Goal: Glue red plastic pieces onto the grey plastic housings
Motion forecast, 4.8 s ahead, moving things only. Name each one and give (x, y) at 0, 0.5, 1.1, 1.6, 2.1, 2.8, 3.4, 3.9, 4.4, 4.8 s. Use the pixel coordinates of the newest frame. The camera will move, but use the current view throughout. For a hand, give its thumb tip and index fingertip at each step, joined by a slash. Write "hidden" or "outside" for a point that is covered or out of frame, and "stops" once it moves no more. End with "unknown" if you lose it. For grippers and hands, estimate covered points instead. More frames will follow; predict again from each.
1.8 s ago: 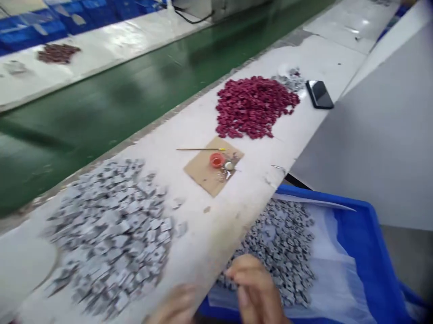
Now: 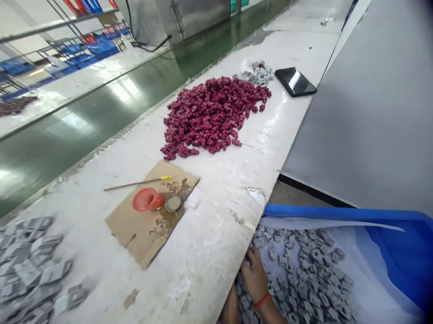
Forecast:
right hand: (237, 252)/(235, 248) (261, 290)/(256, 279) unknown

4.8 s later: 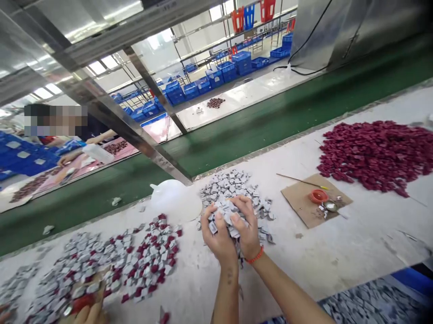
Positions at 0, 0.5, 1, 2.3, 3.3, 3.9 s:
handful of grey plastic housings: (227, 217) (214, 212) hidden hidden hidden hidden
handful of grey plastic housings: hidden hidden hidden (335, 307) (237, 230) hidden
left hand: (215, 212)/(217, 210) (204, 208)/(208, 206) outside/(311, 314) (326, 288)/(319, 286) (227, 229)/(226, 219) (148, 225)/(150, 226)
right hand: (234, 212)/(227, 202) (215, 214)/(210, 203) outside/(374, 323) (337, 293)/(332, 291) (241, 228)/(235, 218) (219, 208)/(215, 193)

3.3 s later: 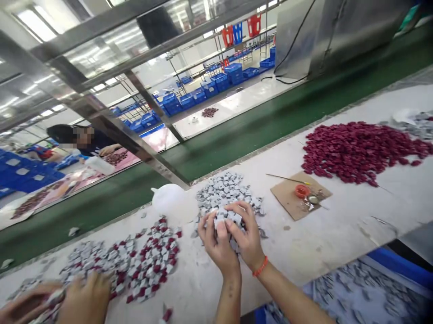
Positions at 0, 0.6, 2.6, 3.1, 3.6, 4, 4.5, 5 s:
left hand: (218, 222)/(218, 215) (149, 228)/(150, 229) unknown
right hand: (228, 219)/(224, 212) (212, 207)/(209, 194) outside outside outside outside (424, 302)/outside outside

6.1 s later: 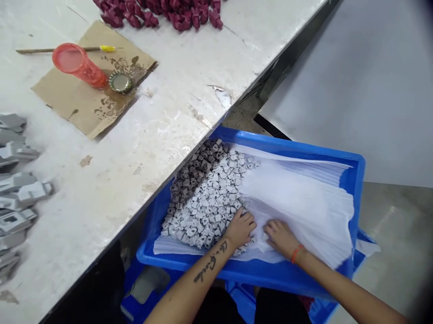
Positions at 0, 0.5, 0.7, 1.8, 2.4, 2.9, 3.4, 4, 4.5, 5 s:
handful of grey plastic housings: hidden hidden hidden (220, 227) (214, 223) outside hidden hidden hidden hidden
white foam liner sheet: (301, 207) (243, 184) stops
pile of grey plastic housings: (18, 193) (18, 193) (18, 193) (18, 193) (18, 193) (18, 193) (28, 191) (51, 182) (70, 181) (66, 181)
left hand: (257, 232)/(257, 224) (200, 207)/(193, 199) (203, 210)/(197, 205) (210, 203)/(209, 201) (208, 212)/(206, 203) unknown
right hand: (258, 238)/(261, 231) (246, 224)/(250, 222) (237, 218)/(243, 216) (232, 209)/(233, 208) unknown

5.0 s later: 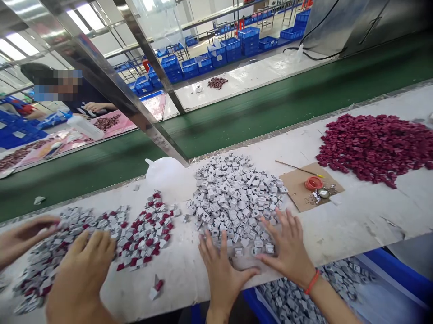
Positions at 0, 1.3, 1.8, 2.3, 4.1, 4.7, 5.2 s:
handful of grey plastic housings: hidden hidden hidden hidden (266, 281) (215, 244) hidden
pile of grey plastic housings: (233, 202) (236, 196) (236, 202) (229, 193) (241, 194) (228, 201) (232, 204)
left hand: (252, 257)/(220, 227) (218, 144)/(213, 139) (218, 155)/(214, 152) (237, 151)/(232, 145) (262, 271)/(249, 253) (234, 267)/(199, 239) (237, 250)/(207, 233)
right hand: (256, 245)/(260, 214) (227, 148)/(227, 141) (224, 155)/(225, 152) (309, 207)/(292, 193) (267, 289)/(258, 273) (226, 236)/(226, 219) (252, 239)/(259, 216)

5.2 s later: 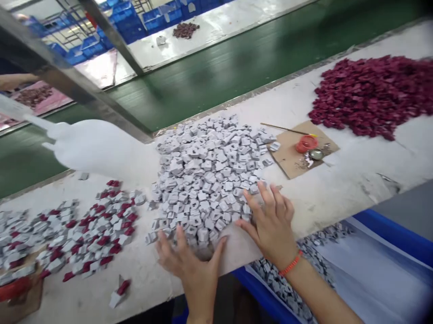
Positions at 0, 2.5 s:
left hand: (221, 232)/(177, 220) (228, 187)/(214, 176)
right hand: (237, 219)/(244, 190) (251, 191)/(241, 174)

